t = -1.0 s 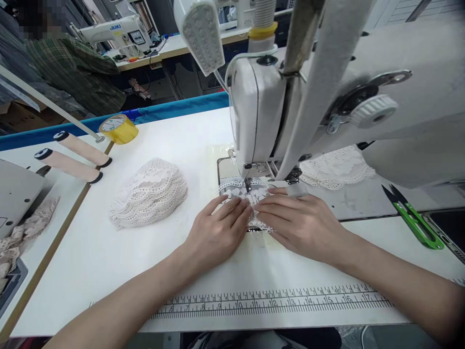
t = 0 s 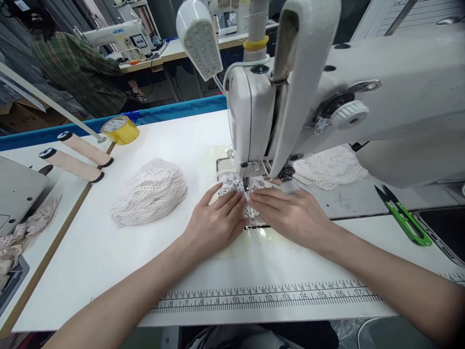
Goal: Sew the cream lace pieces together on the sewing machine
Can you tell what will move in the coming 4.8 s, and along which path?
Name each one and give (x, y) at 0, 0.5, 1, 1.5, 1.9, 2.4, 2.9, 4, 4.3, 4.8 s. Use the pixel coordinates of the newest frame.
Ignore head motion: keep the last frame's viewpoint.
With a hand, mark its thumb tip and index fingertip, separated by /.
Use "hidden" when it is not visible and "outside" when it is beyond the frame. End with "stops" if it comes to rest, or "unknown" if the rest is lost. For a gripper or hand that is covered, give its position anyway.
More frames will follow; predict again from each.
cream lace piece: (246, 194) (244, 191) (242, 188) (240, 182) (234, 176) (232, 185) (242, 240) (247, 248) (249, 251) (255, 259)
left hand: (248, 217)/(250, 201) (249, 220)/(253, 202) (248, 224)/(249, 206) (248, 214)/(247, 195) (246, 208)/(245, 188) (248, 222)/(239, 207) (235, 205)/(231, 202) (235, 212)/(239, 220) (237, 214)/(240, 221) (238, 215)/(246, 212)
right hand: (264, 202)/(251, 204) (266, 199)/(252, 199) (266, 204)/(252, 203) (265, 198)/(252, 194) (265, 195)/(253, 191) (264, 205)/(243, 197) (264, 225)/(258, 242) (257, 218)/(253, 218) (260, 217)/(243, 215) (263, 227)/(255, 234)

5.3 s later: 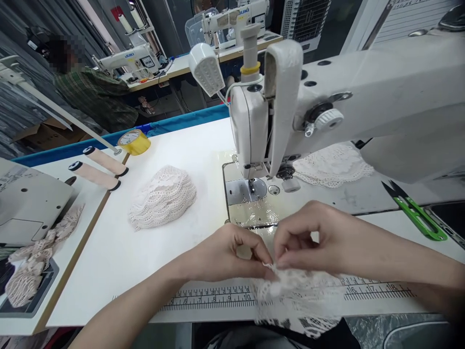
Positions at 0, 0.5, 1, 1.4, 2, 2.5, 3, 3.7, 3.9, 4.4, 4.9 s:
cream lace piece: (296, 299) (273, 239) (277, 225) (271, 225) (270, 214) (272, 212) (265, 204) (261, 192) stops
left hand: (269, 268)/(269, 267) (255, 219)/(253, 210) (256, 222)/(260, 211) (255, 218)/(259, 204) (257, 215)/(258, 200) (257, 215)/(259, 199) (257, 215)/(257, 196) (251, 193)/(255, 201) (252, 204)/(257, 205) (254, 217)/(259, 210) (253, 209)/(254, 202)

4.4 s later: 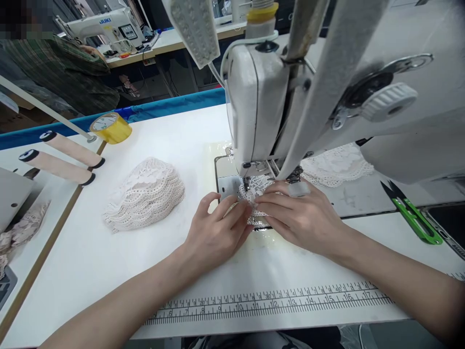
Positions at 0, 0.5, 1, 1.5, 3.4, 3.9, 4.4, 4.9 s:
cream lace piece: (256, 194) (257, 193) (256, 194) (254, 192) hidden (267, 208) (269, 207) (256, 210)
left hand: (250, 219)/(255, 212) (248, 210)/(250, 202) (246, 209)/(247, 203) (245, 204)/(247, 195) unknown
right hand: (265, 205)/(257, 206) (263, 199)/(256, 196) (259, 206)/(255, 197) (259, 200)/(255, 193) unknown

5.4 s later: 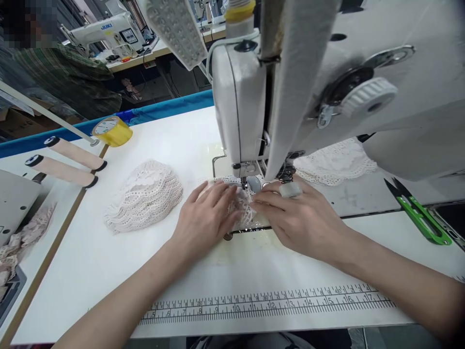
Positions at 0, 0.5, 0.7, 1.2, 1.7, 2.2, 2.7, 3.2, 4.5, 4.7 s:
cream lace piece: (238, 202) (234, 196) (235, 195) (235, 195) (235, 196) (235, 195) (240, 202) (241, 201) (229, 186) (229, 189)
left hand: (240, 211)/(240, 190) (248, 219)/(248, 197) (246, 217)/(247, 197) (247, 219)/(247, 197) (252, 228)/(249, 199) (244, 221)/(249, 208) (242, 196)/(247, 195) (242, 201)/(245, 203) (242, 208)/(248, 195) (244, 217)/(251, 205)
right hand: (270, 207)/(252, 208) (274, 202)/(253, 204) (276, 203)/(256, 203) (275, 204)/(256, 204) (270, 204)/(255, 202) (262, 201)/(251, 203) (256, 199)/(251, 193) (253, 195)/(252, 195) (262, 201)/(253, 204) (263, 203)/(252, 204)

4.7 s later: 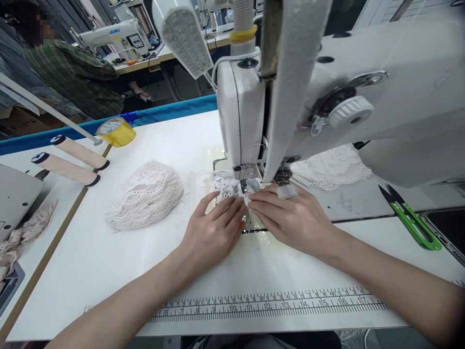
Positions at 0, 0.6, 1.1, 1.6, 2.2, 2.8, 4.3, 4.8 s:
cream lace piece: (230, 190) (227, 187) (219, 177) (219, 212) (87, 201) (139, 194) hidden hidden
left hand: (243, 218)/(250, 206) (241, 213)/(247, 203) (239, 206)/(242, 187) (207, 213)/(212, 221) (66, 177)/(85, 181) (127, 176)/(141, 167) (250, 237)/(238, 235) (245, 224)/(236, 225)
right hand: (262, 205)/(251, 206) (267, 203)/(249, 201) (265, 200)/(249, 193) (239, 234)/(222, 206) (101, 186)/(125, 190) (199, 211)/(193, 208) (234, 311)/(233, 321) (247, 228)/(244, 223)

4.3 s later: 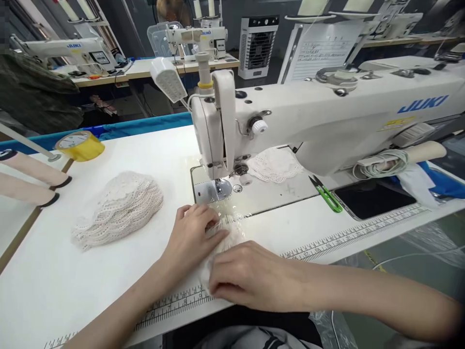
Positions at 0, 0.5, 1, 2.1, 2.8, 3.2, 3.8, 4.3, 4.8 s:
cream lace piece: (222, 247) (226, 245) (233, 240) (223, 251) (218, 249) (219, 249) (219, 254) (229, 234) (230, 224)
left hand: (226, 226)/(217, 227) (221, 215)/(214, 217) (221, 222)/(224, 214) (218, 220)/(213, 216) (214, 218)/(217, 222) (215, 221)/(218, 221) (215, 225)/(224, 222) (215, 214)/(214, 203) (227, 218)/(226, 203)
right hand: (218, 285)/(217, 294) (223, 217)/(220, 215) (227, 213)/(217, 217) (228, 215)/(224, 214) (229, 218)/(220, 215) (230, 217)/(221, 216) (238, 232)/(230, 244) (225, 201)/(225, 207) (236, 195)/(230, 198)

